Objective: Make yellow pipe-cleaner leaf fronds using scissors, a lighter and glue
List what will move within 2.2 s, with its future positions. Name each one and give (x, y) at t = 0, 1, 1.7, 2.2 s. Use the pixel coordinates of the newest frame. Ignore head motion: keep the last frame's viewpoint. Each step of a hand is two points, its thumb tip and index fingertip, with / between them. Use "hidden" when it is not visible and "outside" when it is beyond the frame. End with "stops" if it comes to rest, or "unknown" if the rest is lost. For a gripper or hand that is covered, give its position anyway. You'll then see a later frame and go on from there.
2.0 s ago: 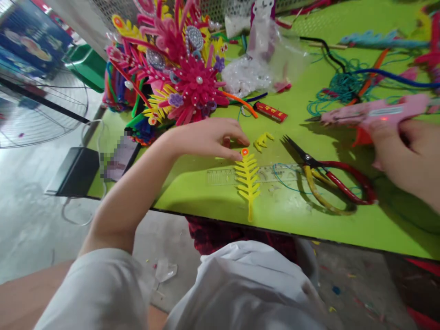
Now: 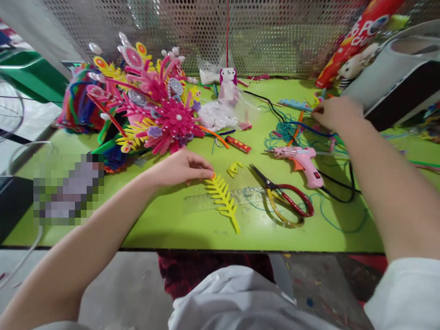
left hand: (216, 177)/(213, 179) (225, 176)/(230, 171) (213, 165)/(217, 165) (240, 154)/(246, 153)
right hand: (309, 112)/(316, 113) (224, 172)/(229, 171) (262, 167)/(259, 169) (296, 169)/(318, 183)

